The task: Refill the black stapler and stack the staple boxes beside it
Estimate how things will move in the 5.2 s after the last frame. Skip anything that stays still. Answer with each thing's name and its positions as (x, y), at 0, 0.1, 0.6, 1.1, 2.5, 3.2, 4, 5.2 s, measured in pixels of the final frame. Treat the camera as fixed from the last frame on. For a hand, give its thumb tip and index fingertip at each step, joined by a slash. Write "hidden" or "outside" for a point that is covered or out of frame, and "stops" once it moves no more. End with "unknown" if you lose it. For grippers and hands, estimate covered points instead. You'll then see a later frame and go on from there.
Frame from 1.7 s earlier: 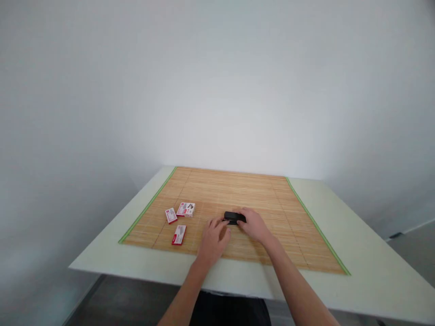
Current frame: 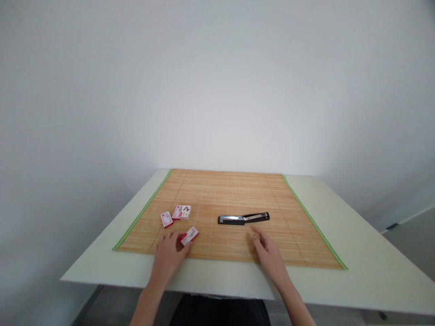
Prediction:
black stapler: (241, 219) (241, 219) (241, 219) (241, 219) (241, 219) (241, 219) (241, 219) (234, 231)
large red and white staple box: (189, 236) (208, 236) (232, 238) (239, 240) (223, 239) (235, 239) (234, 243) (234, 243)
left hand: (190, 241)/(185, 235) (207, 242)/(205, 234) (230, 247)/(229, 230) (224, 246)/(222, 236) (224, 248)/(221, 235) (224, 248)/(222, 235) (226, 226)/(222, 216) (229, 236)/(226, 230)
right hand: (256, 236)/(254, 229) (243, 239)/(240, 236) (246, 235)/(247, 242) (250, 247)/(246, 236) (230, 240)/(230, 240) (250, 242)/(248, 232) (237, 240)/(235, 238) (237, 230)/(239, 231)

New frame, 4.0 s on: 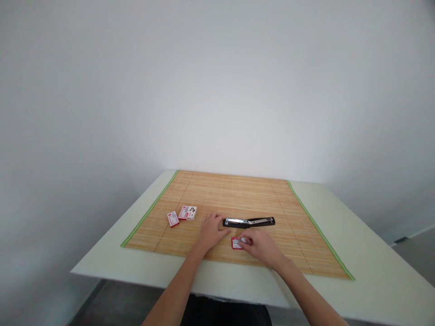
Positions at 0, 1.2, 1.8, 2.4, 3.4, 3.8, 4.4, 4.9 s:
black stapler: (247, 223) (239, 234) (250, 234) (241, 233) (254, 236) (254, 236) (246, 237) (247, 237)
large red and white staple box: (239, 243) (239, 243) (239, 243) (239, 243) (233, 240) (229, 242) (239, 243) (244, 248)
left hand: (231, 229)/(227, 218) (234, 239)/(231, 233) (234, 239)/(230, 232) (234, 239)/(231, 232) (238, 249)/(242, 232) (234, 259)/(233, 234) (239, 255)/(237, 227) (183, 220)/(186, 204)
right hand: (242, 243)/(240, 242) (242, 233)/(244, 235) (276, 222)/(280, 214) (240, 229)/(243, 226) (255, 230)/(255, 222) (254, 229)/(253, 224) (247, 230)/(247, 224) (248, 230)/(248, 224)

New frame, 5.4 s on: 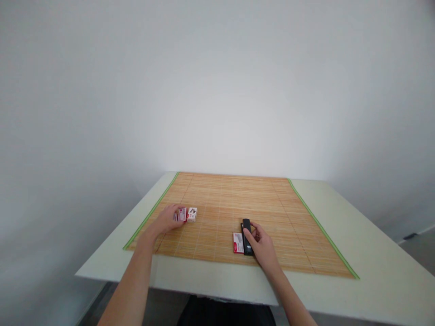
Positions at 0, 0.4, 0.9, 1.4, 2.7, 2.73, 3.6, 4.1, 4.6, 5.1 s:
black stapler: (247, 236) (247, 237) (247, 236) (247, 237) (247, 236) (247, 237) (246, 235) (245, 236) (259, 235) (297, 233)
large red and white staple box: (238, 243) (238, 243) (238, 243) (238, 243) (238, 243) (238, 243) (239, 251) (241, 251) (254, 250) (290, 247)
small red and white staple box: (182, 215) (216, 226) (239, 241) (238, 247) (238, 247) (238, 247) (236, 248) (240, 249) (254, 248) (288, 244)
small red and white staple box: (175, 217) (175, 217) (175, 217) (173, 221) (239, 239) (239, 239) (238, 238) (239, 240) (252, 238) (291, 237)
small white box with dark picture: (192, 214) (192, 214) (192, 214) (192, 214) (193, 214) (193, 215) (237, 222) (236, 224) (248, 223) (282, 221)
left hand: (181, 221)/(184, 208) (215, 234)/(217, 216) (242, 257)/(245, 235) (178, 225)/(175, 209) (193, 208)/(194, 205) (190, 207)/(190, 205) (229, 218)/(232, 216) (235, 226)/(235, 220) (250, 227)/(248, 219) (289, 237)/(291, 222)
right hand: (247, 230)/(248, 224) (247, 230)/(248, 225) (247, 231)/(247, 225) (247, 230)/(248, 226) (250, 228)/(247, 226) (251, 228)/(247, 226) (243, 250)/(252, 229) (242, 254)/(247, 230) (258, 252)/(259, 229) (296, 252)/(293, 233)

